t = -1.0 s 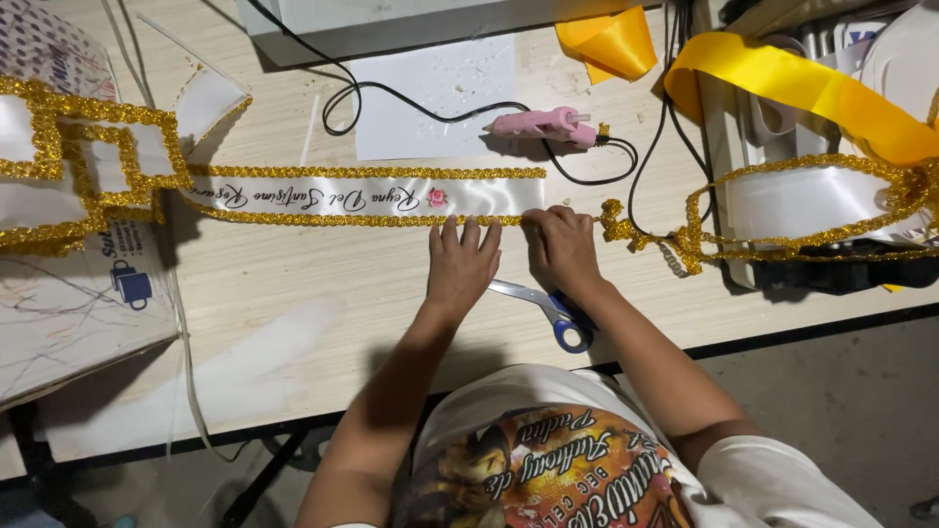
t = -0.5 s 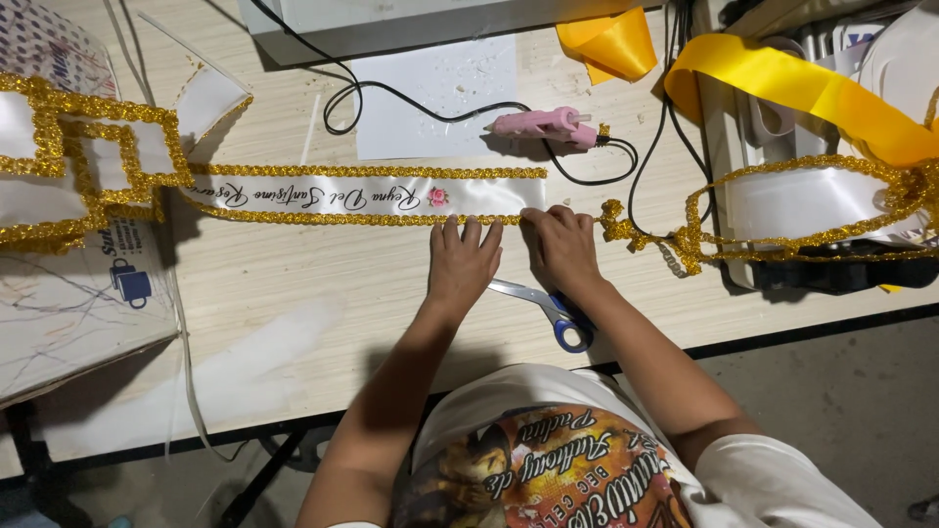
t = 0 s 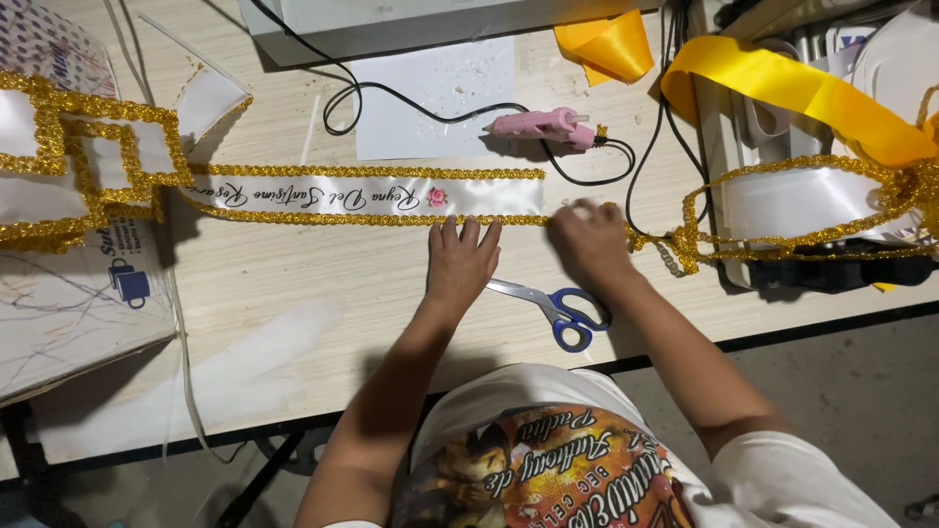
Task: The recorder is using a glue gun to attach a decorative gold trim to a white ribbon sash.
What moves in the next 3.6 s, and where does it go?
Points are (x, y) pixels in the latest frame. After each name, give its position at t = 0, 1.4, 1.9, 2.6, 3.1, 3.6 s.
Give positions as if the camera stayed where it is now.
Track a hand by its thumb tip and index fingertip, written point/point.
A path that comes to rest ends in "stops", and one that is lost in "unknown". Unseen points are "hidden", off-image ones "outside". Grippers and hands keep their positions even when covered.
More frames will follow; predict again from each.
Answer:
right hand: (554, 230)/(554, 221) (548, 242)/(543, 215) (567, 227)/(567, 217) (546, 239)/(540, 223) (598, 202)/(598, 191) (527, 241)/(518, 213)

